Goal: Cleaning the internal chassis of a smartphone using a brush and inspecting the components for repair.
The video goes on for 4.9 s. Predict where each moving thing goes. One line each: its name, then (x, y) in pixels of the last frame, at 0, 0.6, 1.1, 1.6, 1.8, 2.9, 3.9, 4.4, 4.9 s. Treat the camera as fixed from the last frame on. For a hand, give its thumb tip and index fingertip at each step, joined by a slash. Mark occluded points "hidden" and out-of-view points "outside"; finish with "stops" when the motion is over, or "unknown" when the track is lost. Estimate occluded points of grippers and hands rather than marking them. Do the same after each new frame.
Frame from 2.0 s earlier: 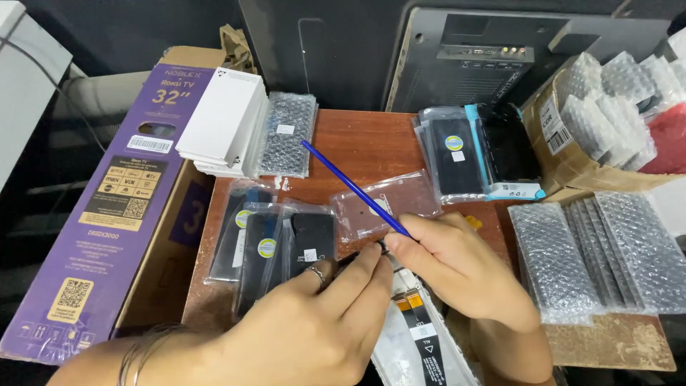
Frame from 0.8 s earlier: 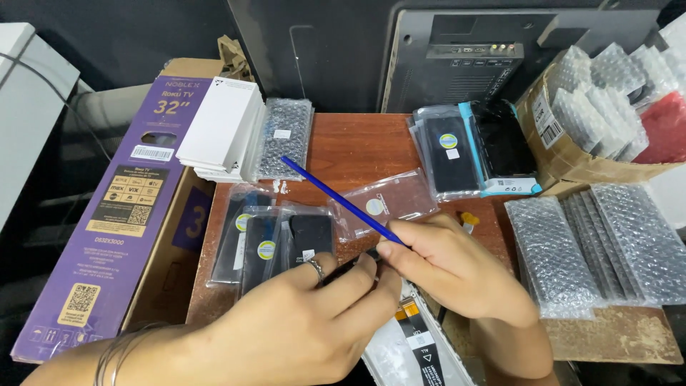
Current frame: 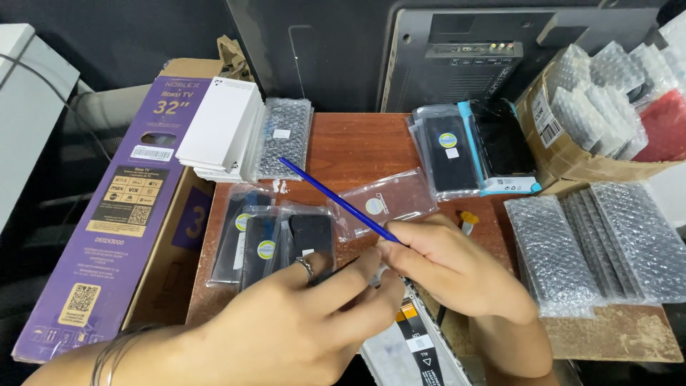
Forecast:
smartphone screen and chassis assembly: (404, 337) (399, 339) (397, 338) (388, 335) (387, 323) (353, 298) (363, 270) (365, 269) (362, 278)
blue-handled brush: (359, 214) (349, 227) (358, 226) (349, 223) (346, 210) (364, 213) (402, 188) (412, 184) (410, 203)
left hand: (367, 324)/(375, 297) (359, 328)/(383, 308) (364, 329)/(362, 273) (344, 295)/(351, 279) (340, 279)/(343, 263) (310, 254)/(312, 247) (357, 365)/(360, 370) unknown
right hand: (382, 245)/(406, 266) (377, 262)/(395, 272) (376, 255)/(411, 268) (370, 252)/(405, 266) (358, 239)/(367, 262) (360, 273)/(396, 256) (383, 253)/(426, 239) (386, 257)/(432, 239) (385, 266)/(426, 252)

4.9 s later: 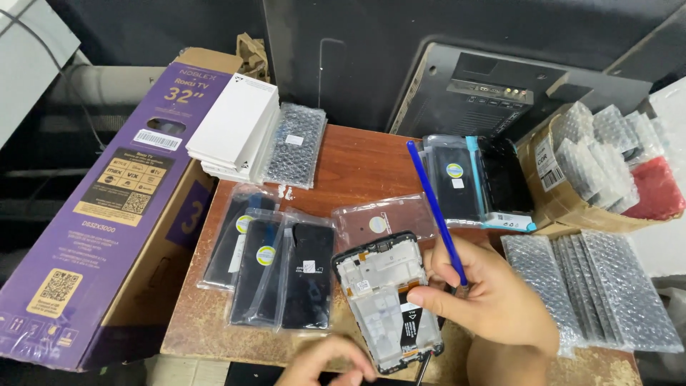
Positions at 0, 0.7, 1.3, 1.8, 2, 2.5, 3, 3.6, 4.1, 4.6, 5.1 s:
smartphone screen and chassis assembly: (388, 302) (357, 302) (353, 311) (357, 313) (360, 313) (357, 310) (354, 303) (350, 306) (360, 304) stops
blue-handled brush: (445, 234) (512, 282) (487, 331) (441, 338) (467, 329) (449, 332) (431, 338) (434, 343) (438, 340) (432, 350) (432, 341)
left hand: (366, 371)/(367, 370) (359, 329)/(354, 295) (363, 331)/(349, 299) (366, 334)/(360, 301) (367, 331)/(357, 304) (366, 329)/(357, 301) (360, 327)/(347, 291) (359, 330)/(349, 297) (364, 332)/(341, 295) (364, 331)/(347, 297) (366, 329)/(358, 305)
right hand: (413, 294)/(457, 285) (449, 304)/(426, 292) (422, 311)/(404, 303) (401, 326)/(381, 300) (433, 308)/(419, 287) (414, 317)/(405, 292) (400, 313)/(395, 298) (393, 327)/(384, 307) (405, 330)/(389, 310) (402, 335)/(390, 318) (404, 324)/(393, 306)

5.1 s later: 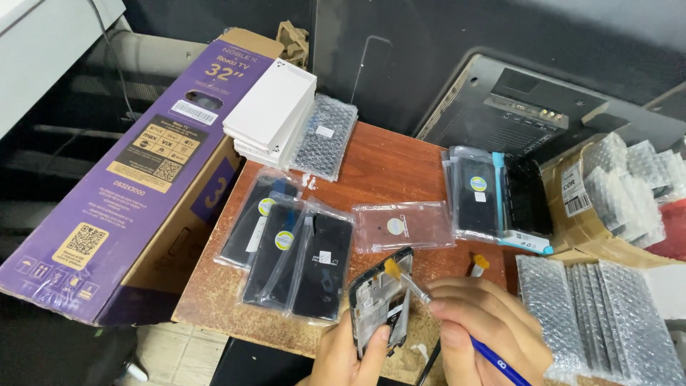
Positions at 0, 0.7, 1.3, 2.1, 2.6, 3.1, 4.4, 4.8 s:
smartphone screen and chassis assembly: (381, 303) (389, 302) (388, 319) (383, 320) (386, 315) (386, 310) (381, 307) (378, 309)
blue-handled brush: (472, 341) (538, 348) (530, 361) (513, 368) (456, 377) hidden (465, 345) (452, 339)
left hand: (382, 327)/(373, 302) (381, 326)/(380, 297) (366, 319)/(378, 286) (349, 320)/(372, 290) (350, 312)/(378, 287) (352, 312)/(377, 284) (384, 322)/(384, 281) (381, 323)/(380, 285)
right hand: (446, 321)/(432, 303) (512, 326)/(485, 313) (528, 370)/(505, 344) (488, 376)/(471, 350) (471, 373)/(447, 367) unknown

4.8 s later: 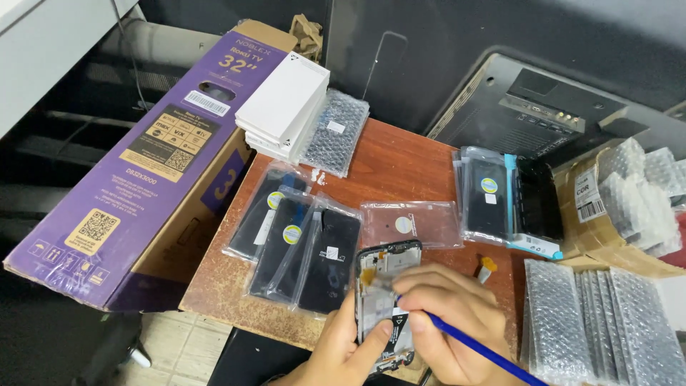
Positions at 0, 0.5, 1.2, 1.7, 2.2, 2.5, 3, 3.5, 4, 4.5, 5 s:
smartphone screen and chassis assembly: (386, 306) (378, 295) (369, 292) (353, 282) (338, 270) (352, 276) (348, 279) (345, 281) (340, 280) (334, 278) (303, 265)
blue-handled brush: (466, 339) (493, 322) (410, 349) (410, 340) (414, 349) (413, 329) (426, 324) (404, 340) (402, 337) (392, 344) (361, 377)
left hand: (389, 320)/(388, 283) (381, 310)/(384, 278) (329, 277)/(370, 280) (310, 274)/(354, 260) (293, 266)/(335, 242) (308, 265)/(355, 253) (308, 286)/(348, 267) (304, 286)/(346, 264) (299, 294)/(336, 265) (293, 290)/(331, 260) (245, 293)/(273, 247)
right hand: (415, 309)/(403, 297) (417, 294)/(403, 290) (365, 333)/(366, 336) (392, 315)/(388, 312) (383, 328)/(381, 325) (391, 319)/(385, 306) (408, 312)/(401, 301) (392, 321)/(388, 309) (396, 311)/(392, 308) (384, 315)/(383, 308) (344, 354)/(348, 344)

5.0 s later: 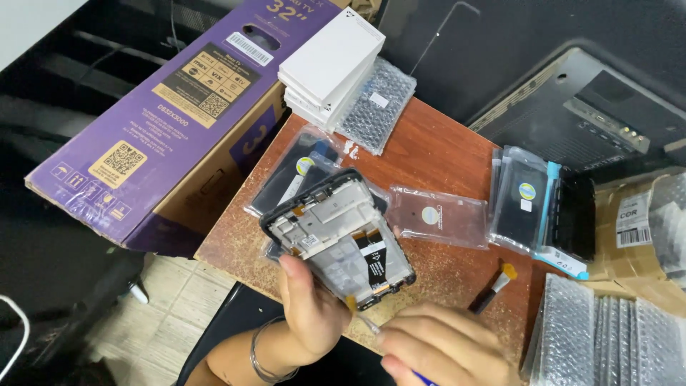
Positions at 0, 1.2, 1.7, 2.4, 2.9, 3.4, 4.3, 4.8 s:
smartphone screen and chassis assembly: (341, 240) (339, 248) (358, 270) (323, 271) (303, 290) (321, 278) (322, 224) (324, 219)
blue-handled brush: (420, 375) outside (459, 332) (481, 359) (417, 210) (378, 194) stops
clear plastic sleeve with round sticker: (438, 217) (438, 217) (438, 217) (438, 217) (438, 217) (431, 209) (415, 259) (405, 263)
left hand: (278, 259)/(310, 215) (341, 210)/(387, 219) (374, 260)/(411, 285) (301, 280)/(341, 310) (283, 238)/(350, 254) (302, 242)/(351, 237) (290, 272)/(293, 162) (287, 271)/(290, 150)
right hand: (386, 343)/(388, 332) (384, 361)/(386, 349) (395, 294)/(396, 283) (387, 328)/(391, 327) (402, 231)/(418, 223) (432, 236)/(443, 184) (432, 298)/(414, 215) (420, 313)/(402, 224)

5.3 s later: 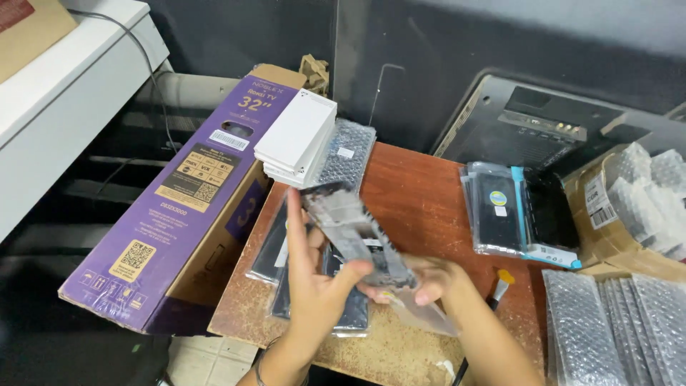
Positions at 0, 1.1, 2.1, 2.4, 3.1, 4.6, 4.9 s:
smartphone screen and chassis assembly: (356, 236) (408, 290) (405, 296) (403, 297) (400, 285) (449, 208) (437, 200)
clear plastic sleeve with round sticker: (407, 295) (405, 333) (405, 329) (405, 330) (409, 319) (448, 213) (437, 201)
left hand: (374, 265)/(290, 194) (400, 311)/(363, 247) (401, 311)/(362, 242) (398, 311)/(359, 240) (406, 312)/(396, 288) (327, 283)/(324, 268) (397, 301)/(399, 264)
right hand: (414, 306)/(374, 297) (434, 350)/(379, 311) (438, 321)/(381, 307) (425, 315)/(402, 306) (439, 296)/(433, 292) (427, 223)/(454, 180) (436, 196)/(464, 184)

